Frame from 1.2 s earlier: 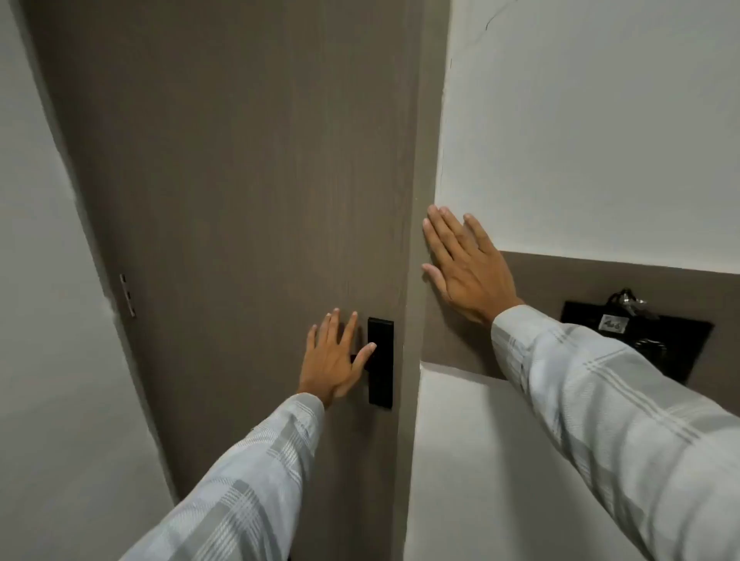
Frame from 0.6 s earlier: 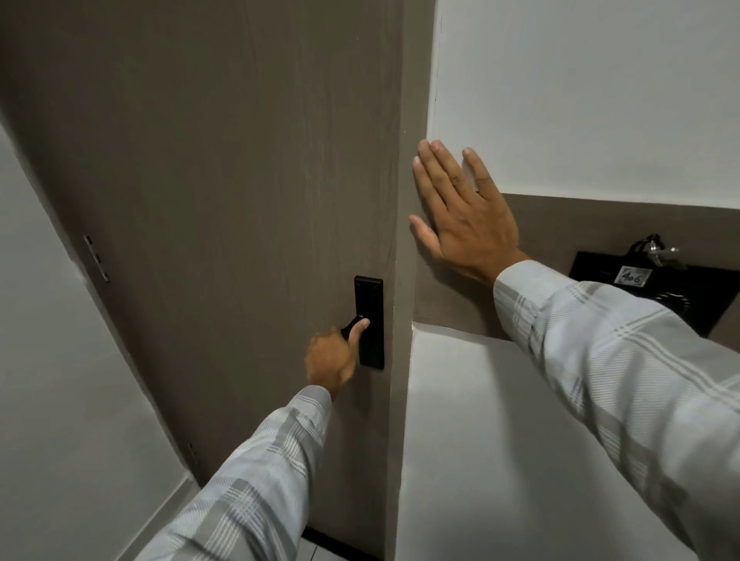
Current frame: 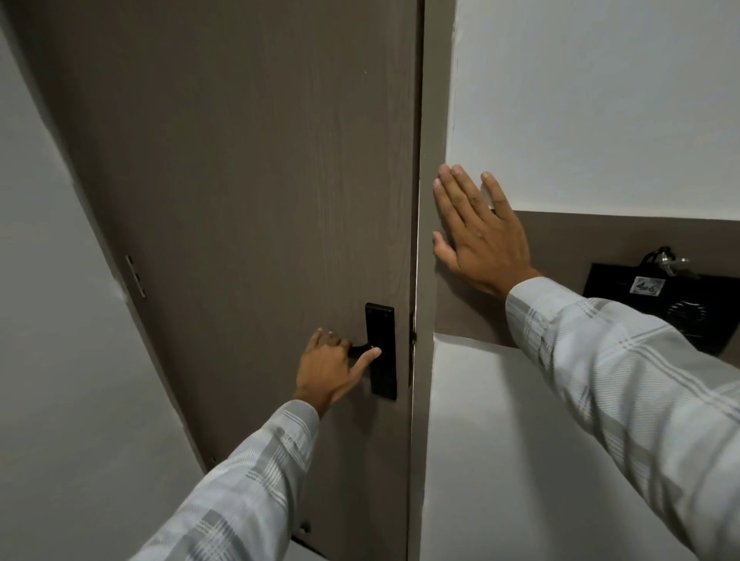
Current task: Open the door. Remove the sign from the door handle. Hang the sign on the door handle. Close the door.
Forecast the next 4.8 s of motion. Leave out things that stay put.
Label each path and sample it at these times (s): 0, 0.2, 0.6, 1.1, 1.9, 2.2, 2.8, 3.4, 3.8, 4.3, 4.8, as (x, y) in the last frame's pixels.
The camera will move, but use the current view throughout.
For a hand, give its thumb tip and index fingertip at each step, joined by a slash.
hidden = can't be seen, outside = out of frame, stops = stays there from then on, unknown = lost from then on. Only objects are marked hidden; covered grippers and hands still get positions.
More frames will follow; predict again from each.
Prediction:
brown wooden door with black handle: (268, 249) (268, 253) (280, 264) (271, 287) (308, 401) (308, 401) (308, 401) (308, 401) (308, 401) (308, 401) (227, 319)
white do-not-disturb sign: hidden hidden (409, 374) (332, 401) (390, 432) (550, 553) outside outside outside hidden hidden
left hand: (376, 351)/(347, 353) (365, 350)/(340, 364) (328, 356)/(316, 374) (285, 407)/(251, 380) (392, 495)/(369, 478) outside outside outside outside outside/(556, 530) (263, 519)/(188, 465)
right hand: (436, 228)/(442, 175) (438, 228)/(447, 172) (429, 332)/(416, 306) (340, 432)/(344, 385) (409, 477)/(424, 472) outside outside outside outside (661, 555)/(637, 515) (246, 445)/(217, 379)

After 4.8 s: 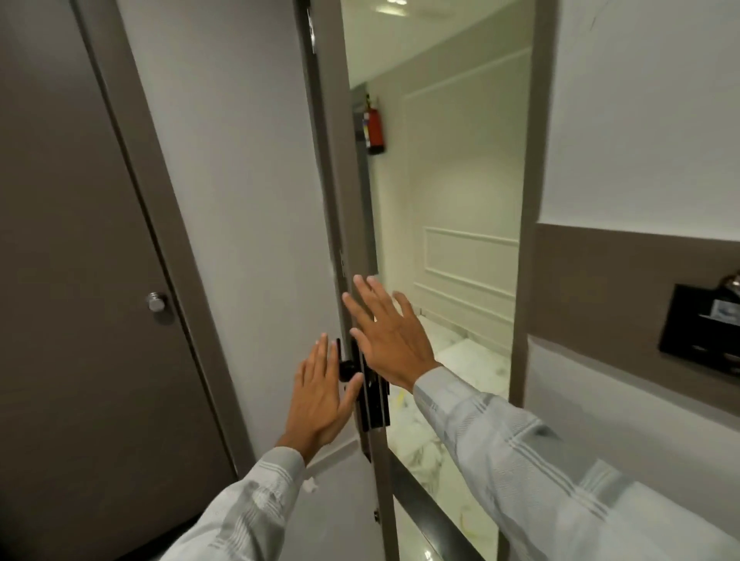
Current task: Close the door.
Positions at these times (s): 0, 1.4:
brown wooden door with black handle: (356, 260) (417, 241)
left hand: (356, 372)/(332, 335) (470, 334)/(465, 304)
right hand: (355, 327)/(350, 293) (491, 268)/(499, 238)

